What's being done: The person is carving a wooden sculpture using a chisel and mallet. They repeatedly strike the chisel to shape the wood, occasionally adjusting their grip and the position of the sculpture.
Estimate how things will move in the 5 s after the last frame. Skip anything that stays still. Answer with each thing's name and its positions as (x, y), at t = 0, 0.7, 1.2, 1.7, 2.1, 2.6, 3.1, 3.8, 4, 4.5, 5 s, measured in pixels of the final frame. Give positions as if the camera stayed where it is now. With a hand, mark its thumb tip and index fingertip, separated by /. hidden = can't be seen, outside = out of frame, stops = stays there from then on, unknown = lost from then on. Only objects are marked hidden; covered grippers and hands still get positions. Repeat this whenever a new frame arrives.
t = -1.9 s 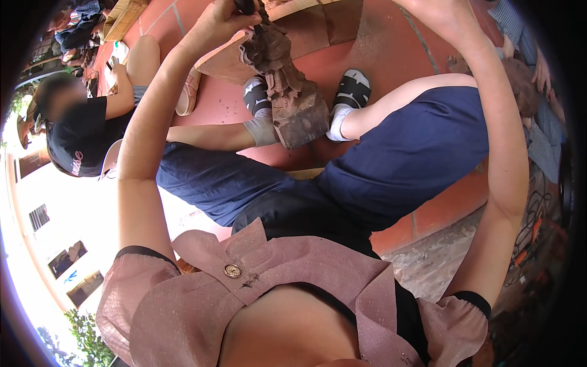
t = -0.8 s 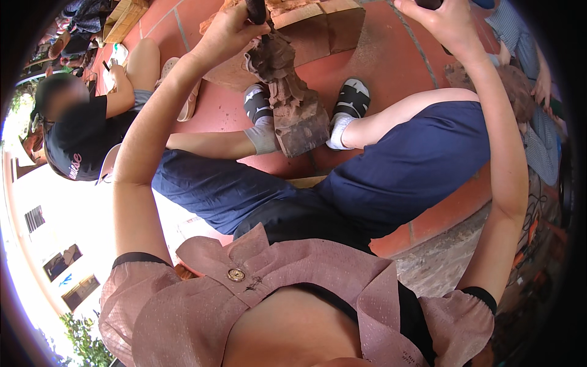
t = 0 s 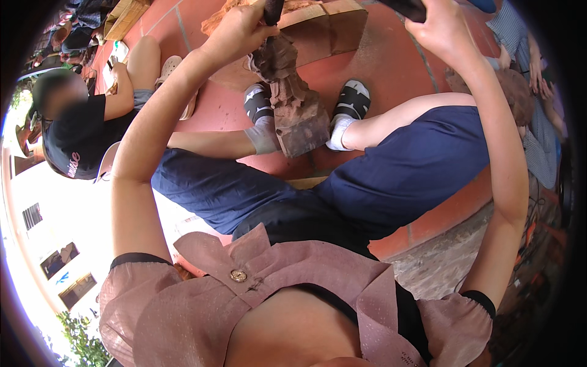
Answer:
wooden-handled chisel: (272, 17) (263, 16) (278, 10) (279, 9) (257, 10) outside outside outside outside outside outside
long black mallet: (410, 8) (417, 1) outside outside outside outside outside outside outside outside outside
left hand: (268, 35)/(263, 21) (262, 30)/(261, 17) (271, 27)/(274, 15) (271, 29)/(274, 16) (257, 32)/(258, 20) outside outside outside outside outside outside
right hand: (413, 14)/outside (401, 7)/outside (405, 13)/outside (400, 19)/outside (397, 16)/outside (396, 18)/outside (393, 11)/outside (392, 1)/outside outside (393, 2)/outside (394, 4)/outside

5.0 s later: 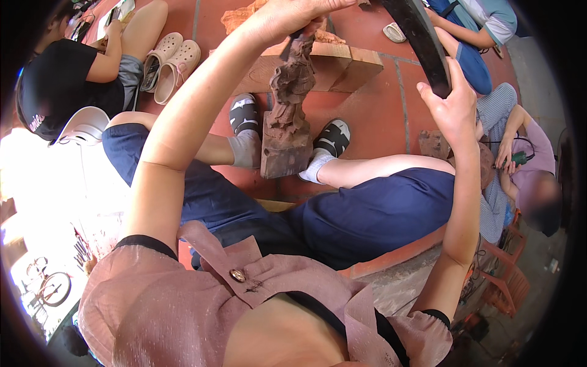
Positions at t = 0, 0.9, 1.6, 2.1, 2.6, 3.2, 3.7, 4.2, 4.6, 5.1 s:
wooden-handled chisel: (312, 18) (328, 24) (330, 33) (323, 25) (323, 13) (340, 29) (319, 23) (305, 19) (291, 9) (306, 9)
long black mallet: (428, 53) (401, 45) (398, 48) (400, 41) (418, 42) (415, 41) (395, 48) (392, 49) (400, 48) (408, 46)
left hand: (346, 1)/(331, 9) (364, 36)/(357, 35) (370, 42)/(371, 38) (367, 30)/(350, 30) (366, 15)/(337, 25) (375, 38)/(354, 37) (359, 28)/(354, 28) (325, 3)/(326, 7) outside outside
right hand: (422, 83)/(434, 58) (410, 81)/(424, 60) (412, 87)/(424, 65) (412, 82)/(427, 61) (416, 80)/(429, 56) (408, 79)/(424, 64) (410, 87)/(423, 66) (405, 88)/(419, 66) (409, 87)/(422, 66) (412, 85)/(425, 64)

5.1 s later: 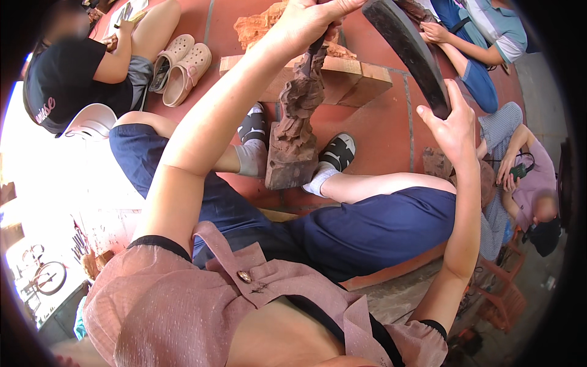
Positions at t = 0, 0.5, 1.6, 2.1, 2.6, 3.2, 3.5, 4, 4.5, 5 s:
wooden-handled chisel: (324, 23) (329, 23) (317, 24) (331, 24) (309, 13) (328, 22) (329, 18) (274, 26) (281, 106) (257, 80)
long black mallet: (422, 66) (442, 54) (417, 44) (459, 29) (409, 28) (390, 14) (397, 18) (374, 35) (405, 26) (391, 28)
left hand: outside/(347, 10) (369, 4)/(358, 14) outside/(338, 2) (366, 9)/(358, 17) outside/(334, 1) (360, 1)/(357, 9) outside/(356, 4) outside/(287, 4) (287, 117)/(303, 92) (271, 96)/(270, 79)
right hand: (422, 107)/(436, 85) (423, 95)/(435, 74) (413, 77)/(423, 24) (425, 52)/(434, 18) (412, 66)/(417, 11) (411, 49)/outside (415, 61)/(411, 4) (411, 65)/(408, 26) (407, 54)/(430, 31) (404, 57)/(421, 38)

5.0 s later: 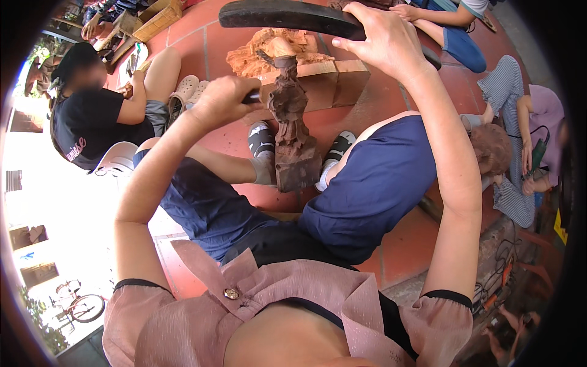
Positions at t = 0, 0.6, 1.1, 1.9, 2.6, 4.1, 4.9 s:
wooden-handled chisel: (246, 97) (233, 44) (263, 51) (294, 40) (246, 38) (237, 91) (238, 95)
long black mallet: (326, 21) (378, 40) (366, 38) (384, 33) (401, 40) (350, 141) (343, 128)
dark brown wooden figure sculpture: (293, 128) (293, 128) (293, 128) (293, 128) (293, 128) (278, 126) (279, 125)
left hand: (259, 107)/(256, 94) (235, 48)/(232, 31) (271, 62)/(272, 46) (298, 46)/(303, 36) (254, 30)/(257, 24) (258, 90)/(249, 89) (255, 91)/(252, 95)
right hand: (347, 40)/(353, 18) (393, 66)/(402, 48) (387, 63)/(396, 44) (376, 51)/(384, 32) (386, 48)/(392, 31) (338, 142)/(355, 137) (269, 126)/(281, 109)

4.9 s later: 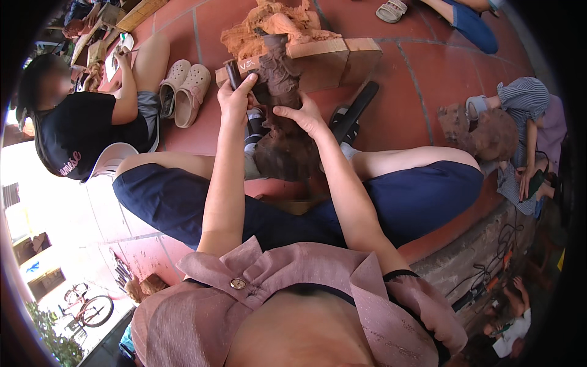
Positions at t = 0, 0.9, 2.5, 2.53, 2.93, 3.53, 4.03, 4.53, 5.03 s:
wooden-handled chisel: (236, 79) (228, 84) (250, 49) (250, 49) (260, 53) (256, 49) (255, 46) (247, 48) (269, 46)
long black mallet: (354, 112) (359, 111) (427, 67) (427, 66) (422, 57) (412, 48) (397, 47) (398, 47) (407, 44)
left hand: (255, 74)/(251, 78) (211, 72)/(224, 70) (271, 66)/(270, 61) (271, 66)/(270, 61) (276, 73)/(270, 65) (275, 70)/(270, 64) (274, 66)/(269, 61) (272, 66)/(268, 63) (279, 70)/(272, 62)
right hand: (273, 112)/(284, 91) (343, 117)/(371, 107) (417, 81)/(409, 43) (416, 79)/(409, 42) (402, 47)/(402, 7) (389, 39)/(390, 7) (396, 39)/(383, 8) (386, 42)/(375, 7) (394, 37)/outside

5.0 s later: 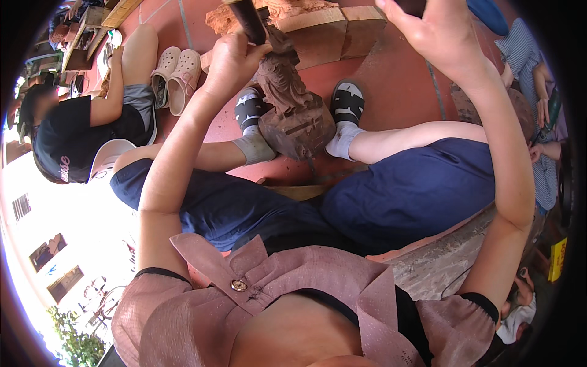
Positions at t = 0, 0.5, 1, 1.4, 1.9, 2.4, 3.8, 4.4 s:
wooden-handled chisel: (251, 24) (230, 25) (229, 31) (238, 33) (232, 29) (242, 39) (238, 55) (233, 36)
long black mallet: (411, 6) (381, 7) (396, 11) (408, 11) (364, 6) (334, 9) (329, 17) (381, 13)
left hand: (266, 48)/(257, 40) (254, 44)/(251, 36) (252, 53)/(249, 44) (258, 54)/(256, 44) (255, 51)/(250, 42) (261, 59)/(257, 50) (257, 59)/(257, 53) (259, 55)/(257, 47)
right hand: (393, 1)/outside (409, 19)/outside (401, 15)/outside (385, 7)/outside (392, 12)/outside (399, 19)/outside (396, 26)/(379, 0) (412, 21)/outside

